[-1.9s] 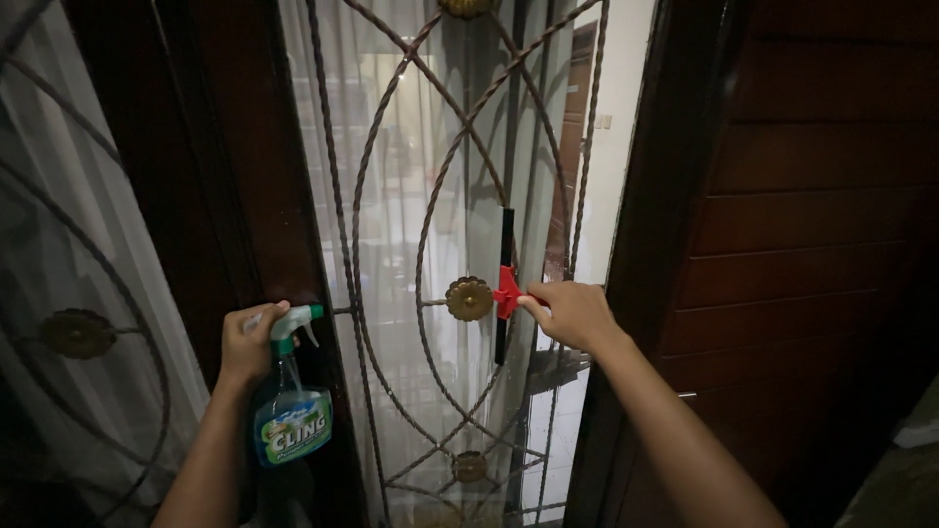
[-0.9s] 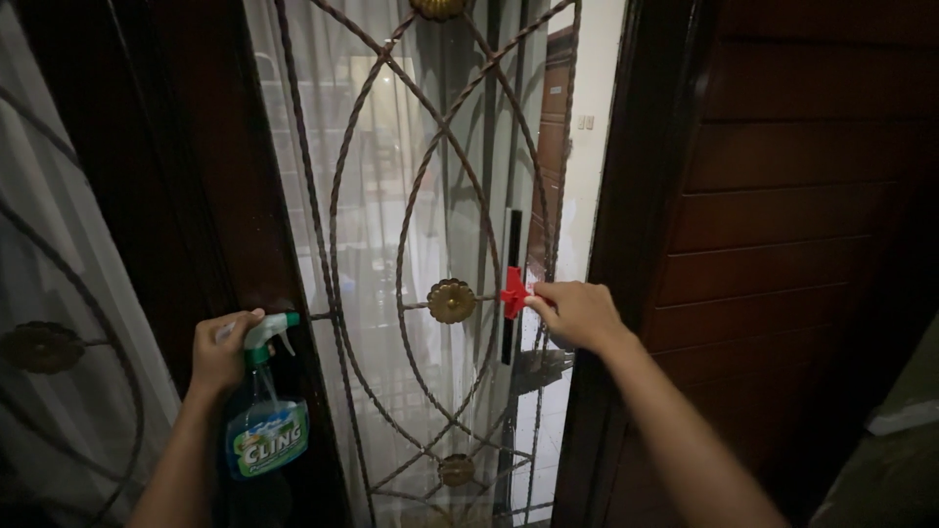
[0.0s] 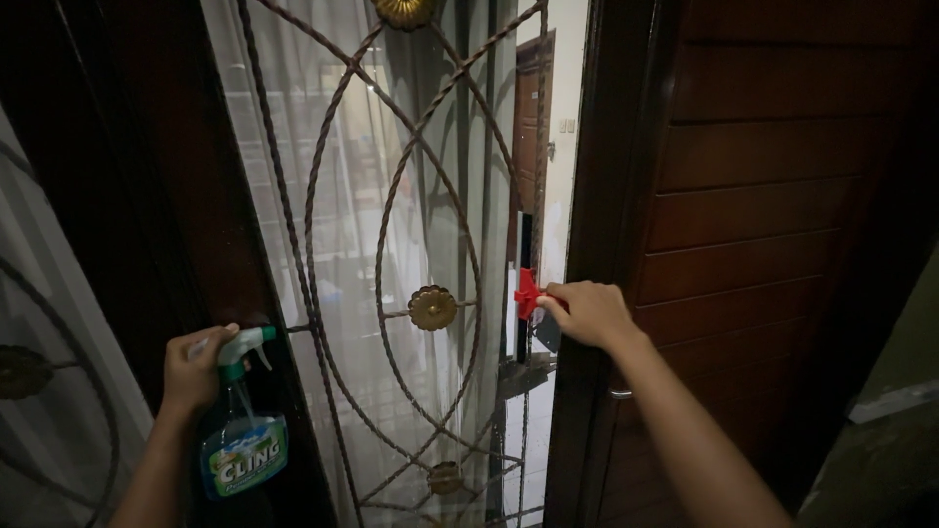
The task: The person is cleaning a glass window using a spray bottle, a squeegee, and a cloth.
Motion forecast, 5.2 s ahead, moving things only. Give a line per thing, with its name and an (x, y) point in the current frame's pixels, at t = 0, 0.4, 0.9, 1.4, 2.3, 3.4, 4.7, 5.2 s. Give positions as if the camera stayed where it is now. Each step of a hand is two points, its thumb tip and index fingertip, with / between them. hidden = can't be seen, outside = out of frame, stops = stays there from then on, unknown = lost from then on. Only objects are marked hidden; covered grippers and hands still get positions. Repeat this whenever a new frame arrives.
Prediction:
Cling glass cleaner spray bottle: (242, 428) (243, 429) (241, 427) (249, 417) (485, 355) (505, 318) (520, 384) (512, 387)
red squeegee with black blade: (527, 293) (530, 294) (542, 291) (550, 288) (570, 286) (498, 321) (534, 321) (593, 330)
gray cleaning cloth: hidden hidden hidden hidden (439, 404) (472, 419) (467, 502) (435, 446)
left hand: (235, 329)/(244, 335) (235, 331)/(243, 338) (233, 330)/(244, 336) (235, 322)/(246, 325) (497, 263)/(489, 271) (456, 212)/(461, 230) (500, 242)/(504, 264) (348, 229)/(402, 248)
right hand: (541, 299)/(547, 296) (546, 297)/(554, 299) (556, 297)/(564, 298) (564, 293)/(574, 293) (585, 293)/(595, 298) (517, 331)/(531, 328) (527, 366)/(517, 342) (528, 383)/(550, 375)

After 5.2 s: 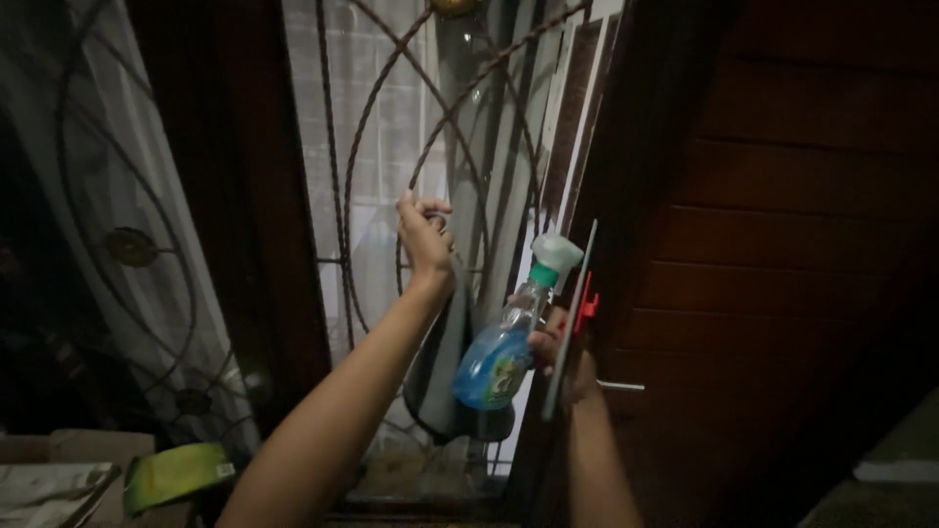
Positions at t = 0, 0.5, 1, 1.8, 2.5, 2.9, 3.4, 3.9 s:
Cling glass cleaner spray bottle: (508, 337) (439, 353) (412, 316) (314, 286) (342, 365) (298, 392) (290, 413) (293, 363)
red squeegee with black blade: (582, 308) (508, 313) (455, 283) (440, 310) (400, 235) (416, 229) (394, 343) (379, 370)
gray cleaning cloth: (442, 367) (471, 414) (454, 396) (388, 317) (408, 421) (315, 434) (323, 466) (317, 409)
left hand: (404, 191)/(444, 212) (393, 200)/(427, 221) (415, 336)/(430, 273) (290, 294)/(335, 283) (316, 375)/(355, 335) (285, 425)/(308, 366) (282, 434)/(300, 392) (291, 378)/(298, 345)
right hand: (520, 338)/(540, 335) (459, 345)/(491, 341) (427, 314)/(435, 277) (480, 315)/(474, 290) (438, 236)/(455, 238) (424, 254)/(440, 239) (406, 362)/(413, 350) (393, 384)/(400, 371)

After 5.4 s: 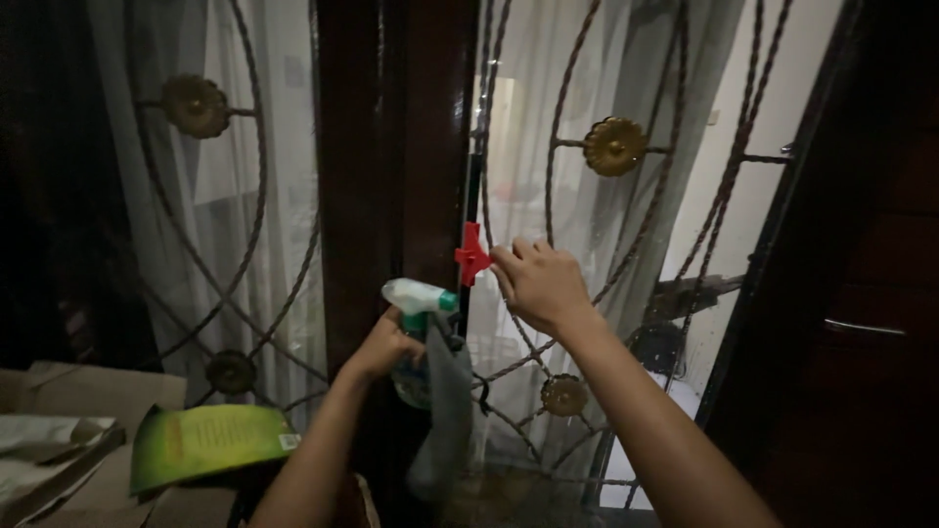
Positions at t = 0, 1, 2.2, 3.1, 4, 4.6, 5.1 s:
Cling glass cleaner spray bottle: (415, 349) (422, 350) (410, 331) (397, 333) (432, 331) (410, 330) (403, 318)
red squeegee with black blade: (471, 255) (474, 254) (506, 261) (560, 265) (598, 268) (650, 269) (708, 270)
gray cleaning cloth: (445, 411) (458, 407) (444, 392) (438, 388) (467, 399) (439, 390) (450, 377)
left hand: (420, 350)/(426, 305) (430, 338)/(436, 304) (429, 317)/(428, 269) (427, 319)/(411, 248) (456, 314)/(451, 276) (433, 309)/(421, 281) (428, 295)/(411, 259)
right hand: (494, 267)/(499, 255) (496, 266)/(500, 255) (524, 272)/(527, 264) (578, 278)/(579, 267) (621, 281)/(620, 265) (675, 286)/(675, 272) (731, 286)/(730, 266)

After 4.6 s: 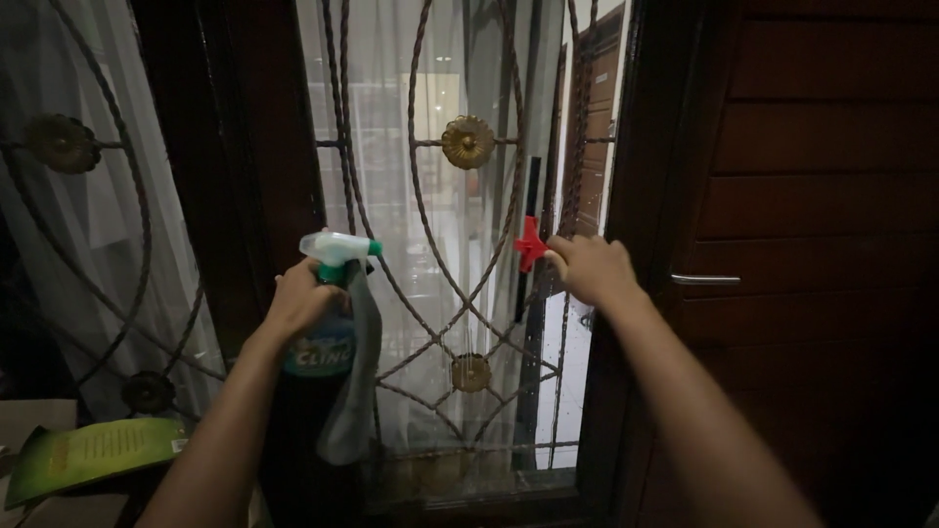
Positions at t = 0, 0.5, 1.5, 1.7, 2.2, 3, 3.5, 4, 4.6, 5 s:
Cling glass cleaner spray bottle: (323, 323) (321, 314) (315, 323) (312, 327) (325, 329) (395, 355) (384, 366) (366, 353) (360, 345) (358, 355)
red squeegee with black blade: (530, 243) (578, 239) (612, 241) (612, 241) (609, 253) (482, 385) (460, 373) (464, 337) (434, 278) (429, 244)
gray cleaning cloth: (355, 374) (371, 363) (364, 369) (366, 373) (365, 370) (453, 413) (445, 420) (430, 390) (448, 410) (434, 423)
left hand: (342, 301)/(331, 278) (341, 290)/(325, 260) (334, 301)/(322, 262) (333, 303)/(321, 263) (336, 308)/(330, 283) (410, 296)/(398, 276) (393, 306)/(381, 285) (371, 291)/(368, 283) stops
right hand: (548, 254)/(552, 243) (593, 249)/(597, 234) (630, 251)/(634, 241) (630, 251)/(634, 241) (628, 264)/(633, 252) (513, 396)/(534, 369) (490, 384)/(510, 357) (490, 348)/(518, 325) (462, 283)/(486, 300) (454, 247)/(477, 261)

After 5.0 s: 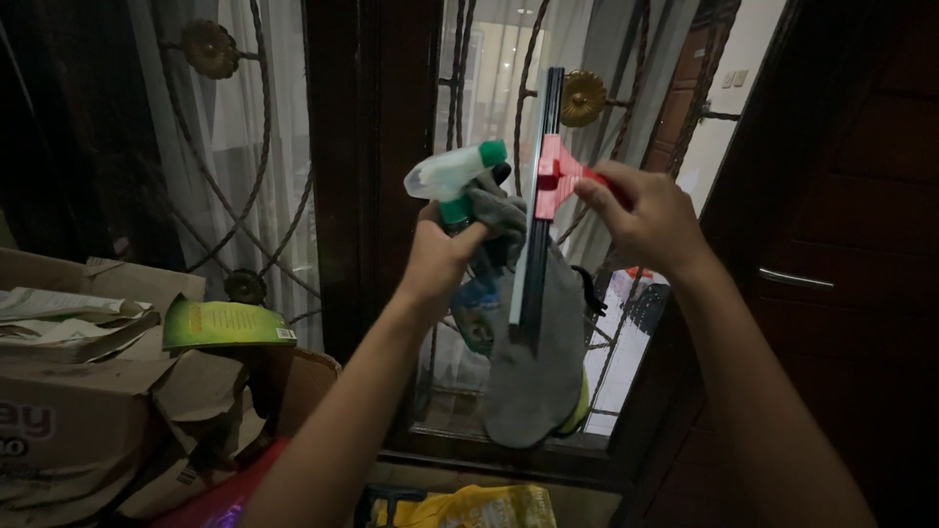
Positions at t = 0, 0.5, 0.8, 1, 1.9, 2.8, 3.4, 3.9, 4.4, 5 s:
Cling glass cleaner spray bottle: (472, 271) (441, 285) (382, 299) (372, 311) (387, 345) (387, 353) (387, 355) stops
red squeegee with black blade: (552, 179) (562, 138) (537, 195) (494, 260) (437, 301) (441, 311) (461, 321) (476, 324) (492, 324) (522, 329)
gray cleaning cloth: (534, 345) (481, 364) (402, 377) (400, 372) (406, 400) (411, 402) (409, 406) stops
left hand: (496, 220)/(493, 204) (462, 247)/(482, 223) (411, 275)/(411, 225) (399, 282)/(396, 241) (406, 333)/(409, 255) (407, 336)/(409, 260) (404, 342)/(409, 264) stops
right hand: (581, 185)/(593, 204) (588, 144)/(598, 169) (560, 211)/(563, 221) (512, 272)/(521, 265) (447, 324)/(452, 318) (451, 329)/(458, 323) (473, 335)/(479, 330) (489, 337)/(496, 335) (505, 338)/(511, 333) (535, 344)/(537, 336)

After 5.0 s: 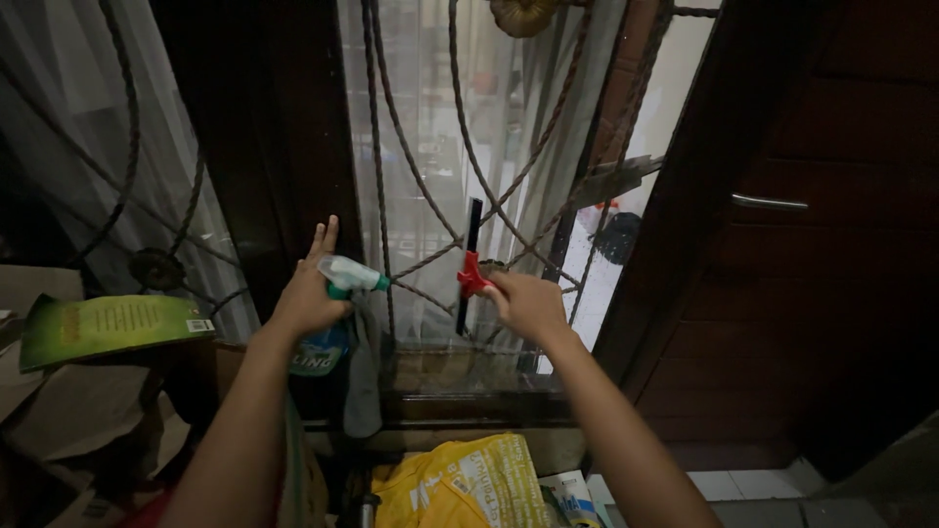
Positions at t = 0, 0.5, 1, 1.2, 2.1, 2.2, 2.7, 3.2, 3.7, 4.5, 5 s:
Cling glass cleaner spray bottle: (324, 326) (328, 317) (337, 319) (338, 316) (347, 309) (345, 309) (354, 304) (481, 340) (576, 359) (583, 359) (589, 356)
red squeegee with black blade: (471, 274) (497, 270) (522, 273) (538, 274) (559, 273) (561, 271) (588, 272) (603, 270) (614, 274) (621, 275) (624, 276)
gray cleaning cloth: (362, 374) (368, 362) (380, 360) (386, 363) (387, 358) (384, 355) (395, 345) (506, 399) (599, 409) stops
left hand: (346, 304)/(332, 216) (354, 293)/(342, 215) (361, 297)/(361, 260) (363, 292)/(356, 249) (369, 288)/(338, 215) (367, 288)/(359, 240) (378, 281)/(344, 223) (497, 321)/(490, 247) (595, 344)/(611, 302) (606, 346)/(606, 269) (614, 340)/(608, 269)
right hand: (486, 289)/(488, 280) (512, 287)/(511, 273) (538, 288)/(541, 280) (556, 288)/(558, 282) (575, 289)/(579, 281) (577, 288)/(580, 278) (604, 286)/(608, 283) (620, 286)/(626, 280) (629, 289)/(634, 283) (634, 289)/(640, 281) (639, 292)/(645, 283)

